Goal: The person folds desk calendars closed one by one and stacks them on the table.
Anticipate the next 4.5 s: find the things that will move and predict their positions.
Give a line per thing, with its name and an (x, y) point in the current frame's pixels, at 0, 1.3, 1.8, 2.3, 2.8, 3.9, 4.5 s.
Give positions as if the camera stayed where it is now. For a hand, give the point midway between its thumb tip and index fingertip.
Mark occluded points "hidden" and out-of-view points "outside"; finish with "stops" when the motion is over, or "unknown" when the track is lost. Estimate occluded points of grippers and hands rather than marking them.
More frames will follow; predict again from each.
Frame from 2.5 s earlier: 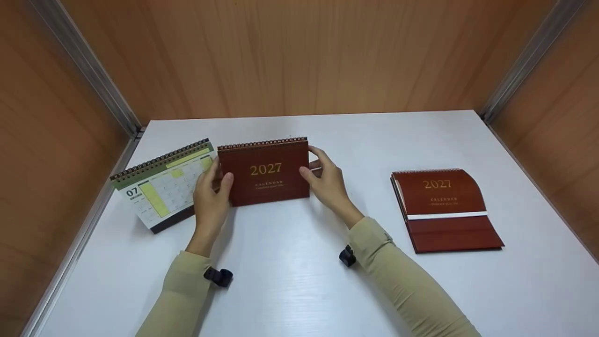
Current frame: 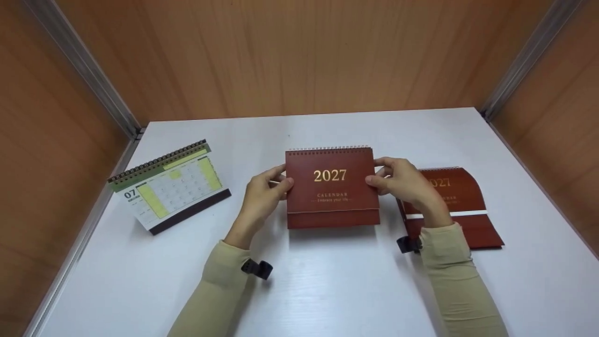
red 2027 desk calendar: (331, 188) (330, 192) (329, 193) (329, 194) (329, 196) (329, 199) (328, 201)
right hand: (366, 171) (358, 171) (357, 170) (358, 171) (357, 173) (354, 176) (353, 177)

